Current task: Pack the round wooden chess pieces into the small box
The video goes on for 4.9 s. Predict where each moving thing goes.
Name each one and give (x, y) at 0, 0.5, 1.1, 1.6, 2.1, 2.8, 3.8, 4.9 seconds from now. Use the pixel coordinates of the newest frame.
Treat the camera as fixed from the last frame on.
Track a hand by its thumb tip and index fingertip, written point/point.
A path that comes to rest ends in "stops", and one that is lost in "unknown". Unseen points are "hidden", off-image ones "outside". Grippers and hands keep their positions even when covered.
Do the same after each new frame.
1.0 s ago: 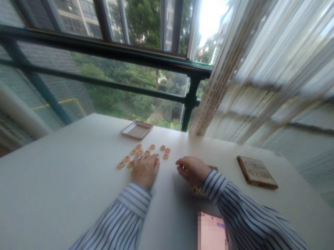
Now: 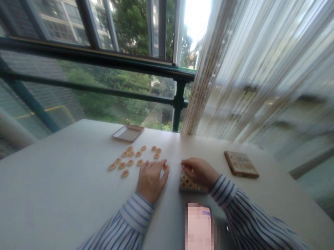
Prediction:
round wooden chess piece with red character: (166, 167) (178, 171) (189, 171) (194, 170) (194, 170) (196, 172) (199, 178) (199, 180)
left hand: (167, 170)/(167, 162) (178, 175)/(179, 165) (189, 174)/(192, 165) (193, 176)/(194, 167) (193, 177)/(194, 168) (193, 178)/(194, 171) (188, 174)/(190, 170) (186, 173)/(188, 169)
right hand: (184, 169)/(181, 168) (194, 172)/(191, 172) (201, 172)/(197, 171) (199, 172)/(195, 172) (197, 173)/(193, 172) (198, 176)/(194, 172) (200, 182)/(197, 179) (200, 186)/(201, 187)

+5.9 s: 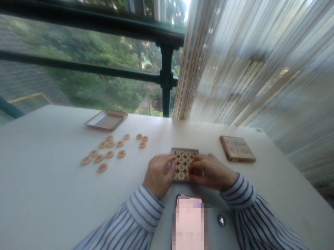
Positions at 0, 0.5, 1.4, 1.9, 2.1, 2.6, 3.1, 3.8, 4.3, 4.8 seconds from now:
left hand: (176, 163)/(178, 159) (176, 163)/(178, 159) (176, 163)/(177, 159) (175, 163)/(177, 159) (175, 163)/(177, 159) (171, 163)/(171, 157) (158, 160)/(158, 155) (144, 143)/(142, 138) stops
right hand: (191, 178)/(192, 177) (192, 177)/(193, 178) (192, 178)/(193, 178) (191, 174)/(192, 170) (192, 172)/(194, 170) (195, 162)/(193, 161) (185, 158)/(185, 160) (163, 145)/(162, 144) (159, 141)/(159, 142) (158, 141)/(158, 141)

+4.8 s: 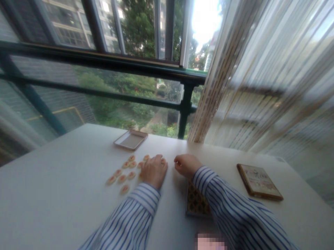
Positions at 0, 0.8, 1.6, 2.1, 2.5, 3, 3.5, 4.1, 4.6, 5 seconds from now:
round wooden chess piece with red character: (163, 161) (166, 158) (178, 168) (189, 178) (197, 185) (199, 188) (198, 190) (197, 186) (197, 187) (199, 189)
left hand: (165, 163)/(163, 158) (167, 160)/(166, 154) (179, 172)/(178, 163) (190, 185)/(190, 173) (197, 193)/(198, 183) (198, 196)/(200, 186) (198, 198)/(198, 187) (195, 193)/(196, 185) stops
right hand: (177, 165)/(176, 164) (182, 165)/(180, 163) (193, 174)/(190, 170) (204, 183)/(201, 181) (206, 188)/(202, 186) (204, 190)/(198, 189) (204, 192)/(199, 188) (206, 191)/(200, 186) (203, 197)/(199, 190) (202, 197)/(199, 191)

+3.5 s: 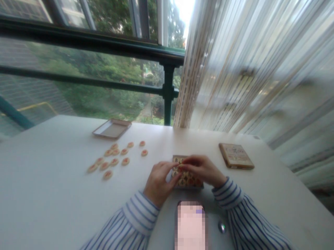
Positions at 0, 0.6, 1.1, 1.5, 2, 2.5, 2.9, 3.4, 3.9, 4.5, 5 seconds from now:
round wooden chess piece with red character: (180, 168) (178, 164) (179, 166) (180, 167) (182, 174) (182, 177) stops
left hand: (179, 175)/(179, 165) (176, 170)/(178, 164) (175, 170)/(177, 164) (176, 170)/(178, 165) (169, 166)/(170, 163) stops
right hand: (183, 168)/(180, 166) (184, 167)/(179, 164) (182, 173)/(179, 167) (182, 173)/(179, 169) (185, 176)/(184, 173) (184, 182)/(185, 180) (184, 184)/(186, 181) stops

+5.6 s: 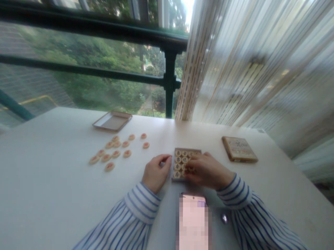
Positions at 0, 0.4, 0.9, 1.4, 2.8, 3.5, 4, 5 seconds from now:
left hand: (171, 159)/(172, 158) (172, 161)/(172, 157) (174, 164)/(174, 159) (174, 164)/(174, 159) (168, 164)/(169, 161) (129, 155)/(130, 149) (127, 157)/(130, 150) (132, 155)/(133, 147)
right hand: (187, 176)/(190, 174) (201, 158)/(203, 160) (204, 161)/(208, 166) (203, 160)/(207, 166) (195, 157)/(199, 161) (158, 159)/(156, 150) (147, 161)/(145, 155) (155, 162)/(153, 155)

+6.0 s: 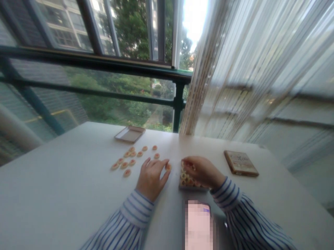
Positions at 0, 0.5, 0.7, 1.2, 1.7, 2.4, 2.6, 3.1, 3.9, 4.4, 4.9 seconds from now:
round wooden chess piece with red character: (168, 167) (181, 166) (184, 165) (184, 168) stops
left hand: (168, 170)/(169, 162) (181, 169)/(184, 161) (183, 169)/(185, 160) (183, 173)/(184, 163) (184, 175)/(184, 164) (182, 170)/(182, 169) (183, 171)/(183, 170) (180, 168)/(180, 167) stops
right hand: (186, 168)/(182, 163) (191, 167)/(189, 167) (192, 166)/(189, 165) (188, 169)/(184, 168) (187, 170)/(183, 169) (187, 170)/(183, 170) (187, 170)/(183, 170) (187, 169)/(182, 169) (187, 169)/(182, 167) (188, 168)/(185, 168) (186, 172)/(182, 166)

